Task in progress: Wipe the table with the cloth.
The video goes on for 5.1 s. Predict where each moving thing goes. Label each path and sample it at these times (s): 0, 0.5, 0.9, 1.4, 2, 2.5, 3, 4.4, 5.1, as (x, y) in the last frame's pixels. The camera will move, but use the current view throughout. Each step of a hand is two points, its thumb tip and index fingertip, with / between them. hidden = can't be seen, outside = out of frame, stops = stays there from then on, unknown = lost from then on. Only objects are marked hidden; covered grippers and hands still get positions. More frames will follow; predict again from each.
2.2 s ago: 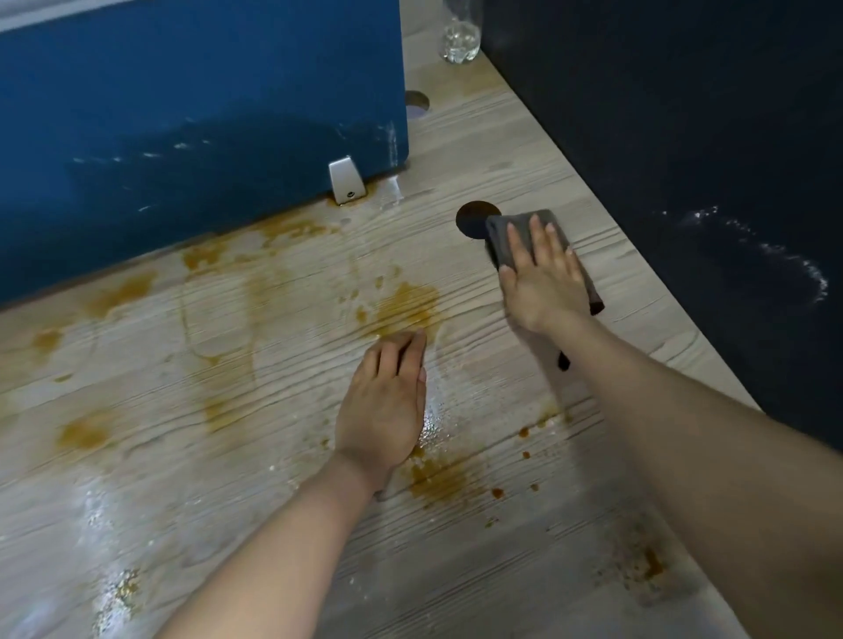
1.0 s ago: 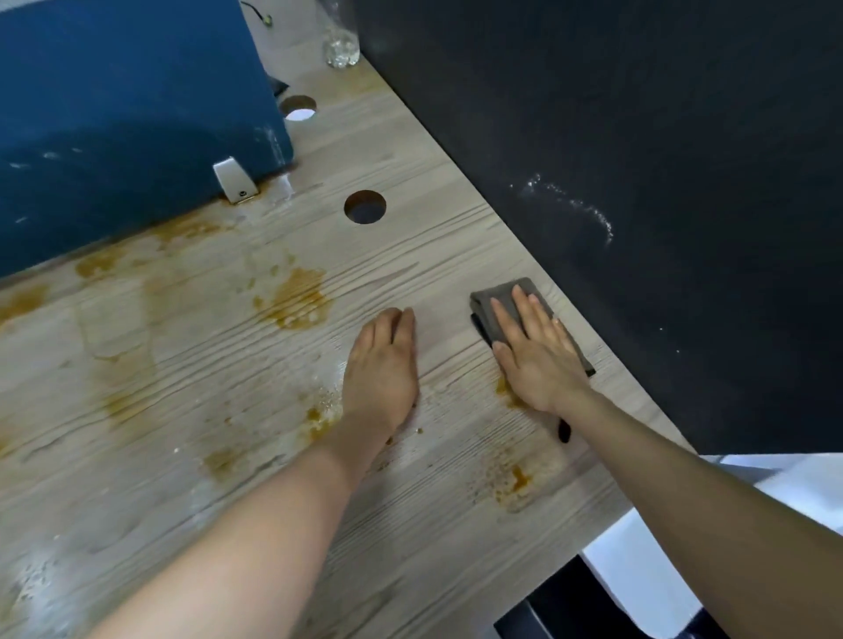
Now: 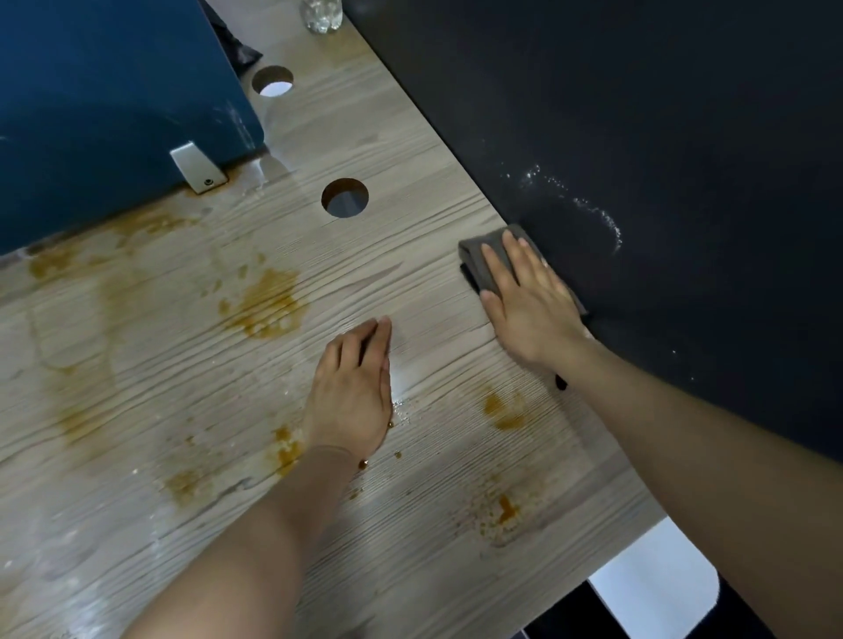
dark grey folded cloth: (518, 277) (540, 308) (534, 297) (639, 443) (615, 404) (636, 434) (530, 504) (571, 418) (492, 408)
left hand: (379, 359)/(376, 320) (380, 357)/(375, 319) (380, 358)/(376, 318) (427, 440)/(425, 398) (432, 443)/(425, 394) (431, 438)/(427, 395) (413, 460)/(413, 419) (317, 519)/(312, 463) (318, 516)/(313, 463)
right hand: (485, 284)/(493, 238) (507, 317)/(515, 267) (509, 311)/(507, 262) (609, 464)/(598, 398) (580, 421)/(581, 366) (607, 458)/(601, 398) (495, 524)/(501, 456) (536, 413)/(555, 364) (454, 406)/(467, 353)

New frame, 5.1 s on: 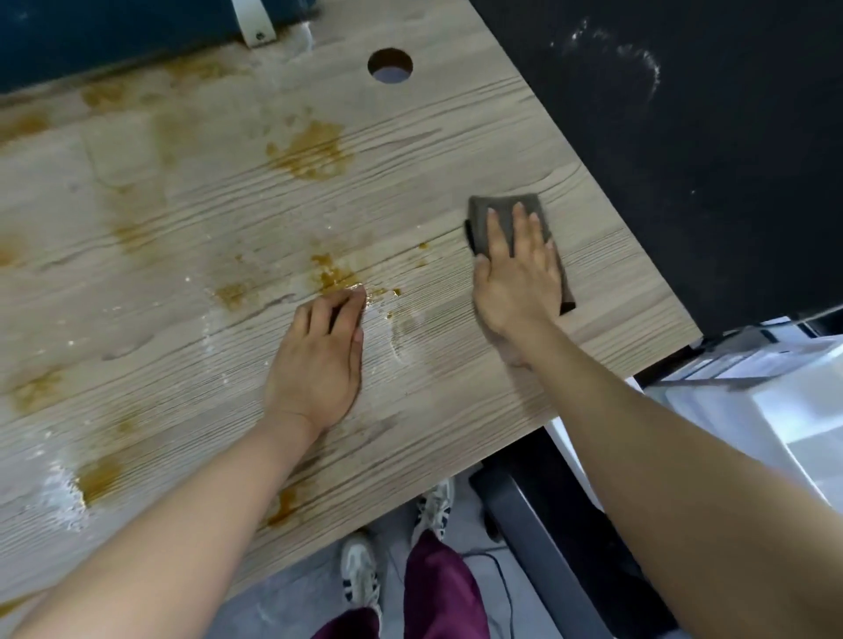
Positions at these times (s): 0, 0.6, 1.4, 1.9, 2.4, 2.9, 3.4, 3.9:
dark grey folded cloth: (519, 254) (461, 253) (474, 192) (457, 179) (479, 219) (528, 308) (521, 358) (408, 444)
left hand: (358, 325)/(352, 290) (356, 325)/(350, 289) (291, 305)/(274, 277) (287, 305)/(272, 275) (288, 304)/(272, 273) (309, 357)/(297, 313) (325, 417)/(321, 367) (315, 418)/(320, 369)
right hand: (486, 249)/(501, 203) (431, 262)/(432, 211) (440, 191)/(449, 148) (426, 179)/(431, 137) (450, 218)/(456, 175) (494, 305)/(507, 257) (485, 365)/(494, 312) (399, 470)/(354, 414)

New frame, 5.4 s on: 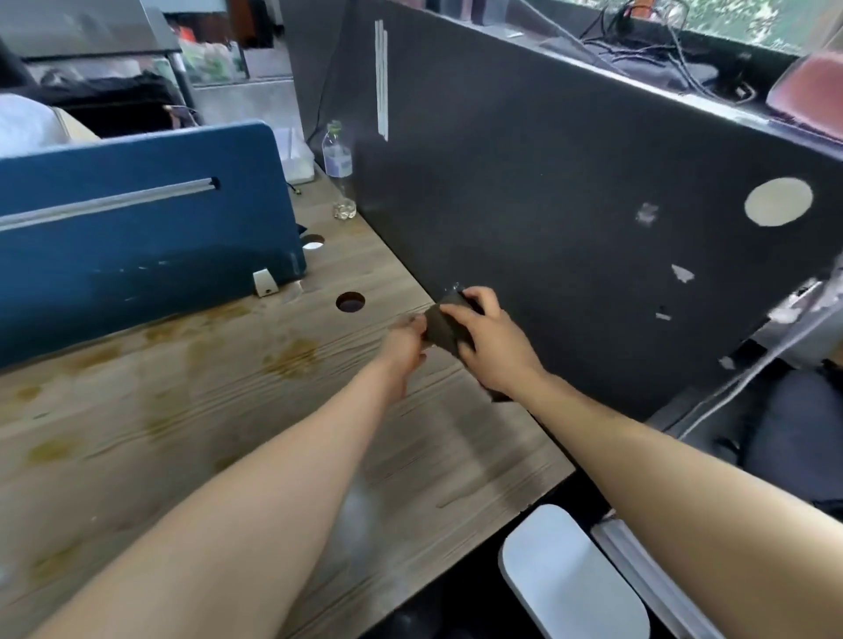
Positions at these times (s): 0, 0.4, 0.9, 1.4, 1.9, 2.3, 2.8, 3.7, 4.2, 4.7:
dark grey folded cloth: (456, 332) (495, 303) (428, 264) (460, 307) (417, 255) (428, 263) (506, 350) (481, 304) (575, 432) (578, 415)
left hand: (423, 320)/(436, 317) (385, 339)/(386, 327) (378, 337)/(378, 316) (379, 336)/(378, 315) (379, 333)/(378, 312) (376, 337)/(378, 317) (418, 396)/(424, 371) (441, 418)/(440, 396) (471, 476)/(476, 461) (467, 487)/(475, 464)
right hand: (460, 340)/(442, 303) (478, 329)/(472, 307) (420, 284)/(409, 261) (451, 326)/(437, 302) (402, 269)/(393, 253) (417, 280)/(406, 261) (495, 376)/(480, 350) (470, 328)/(458, 305) (599, 480)/(594, 477) (576, 442)/(559, 410)

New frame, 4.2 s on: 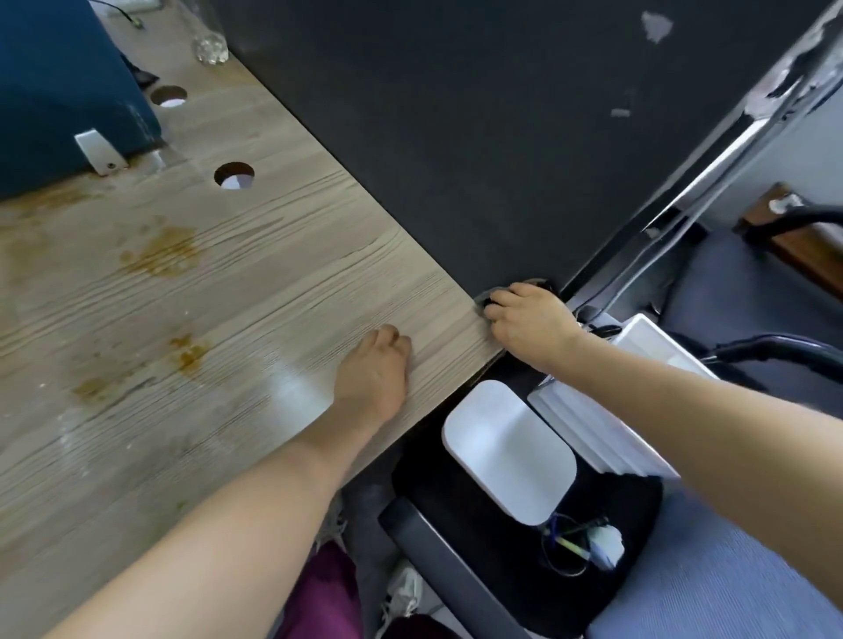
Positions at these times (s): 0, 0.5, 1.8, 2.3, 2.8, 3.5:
dark grey folded cloth: (511, 300) (513, 280) (313, 383) (279, 374) (217, 345) (254, 229)
left hand: (398, 361)/(404, 345) (395, 373)/(403, 348) (247, 421)/(249, 381) (228, 410)/(239, 389) (130, 360)/(139, 335) (110, 279)/(109, 244)
right hand: (535, 347)/(530, 344) (511, 309)/(493, 277) (296, 410)/(283, 361) (255, 402)/(251, 351) (184, 371)/(196, 320) (234, 240)/(234, 206)

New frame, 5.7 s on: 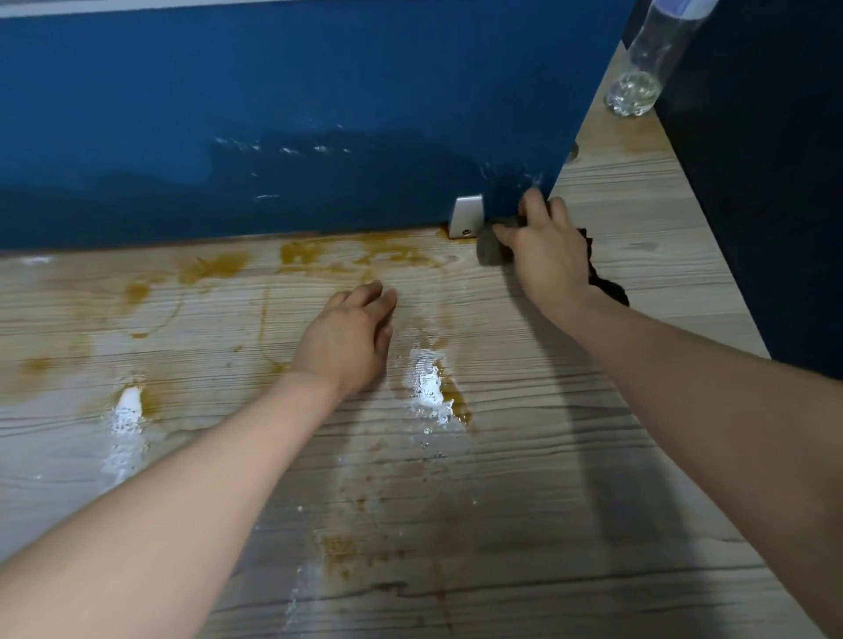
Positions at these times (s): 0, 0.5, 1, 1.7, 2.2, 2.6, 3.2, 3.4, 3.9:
dark grey folded cloth: hidden (529, 245) (513, 266) (516, 260) (465, 259) (406, 265) (428, 257) (426, 252) (407, 253)
left hand: (390, 320)/(396, 282) (389, 322)/(395, 283) (388, 320)/(394, 282) (389, 320)/(395, 282) (377, 314)/(385, 281) (255, 334)/(270, 294) (253, 331)/(271, 289) stops

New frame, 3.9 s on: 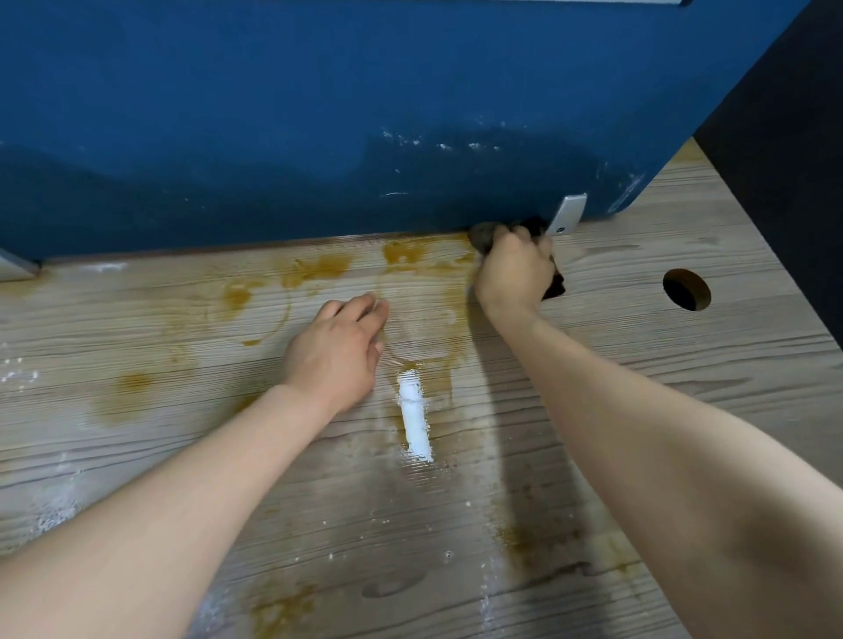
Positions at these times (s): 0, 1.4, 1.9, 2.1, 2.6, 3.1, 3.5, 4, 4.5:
dark grey folded cloth: (511, 250) (510, 253) (409, 262) (488, 253) (484, 254) (437, 261) (442, 254) (441, 255) (486, 251)
right hand: (509, 252)/(502, 235) (524, 241)/(510, 226) (423, 255)/(407, 239) (499, 246)/(493, 224) (502, 252)/(486, 226) (464, 261)/(441, 233) (456, 257)/(447, 240) (458, 255)/(445, 241) (508, 257)/(491, 227)

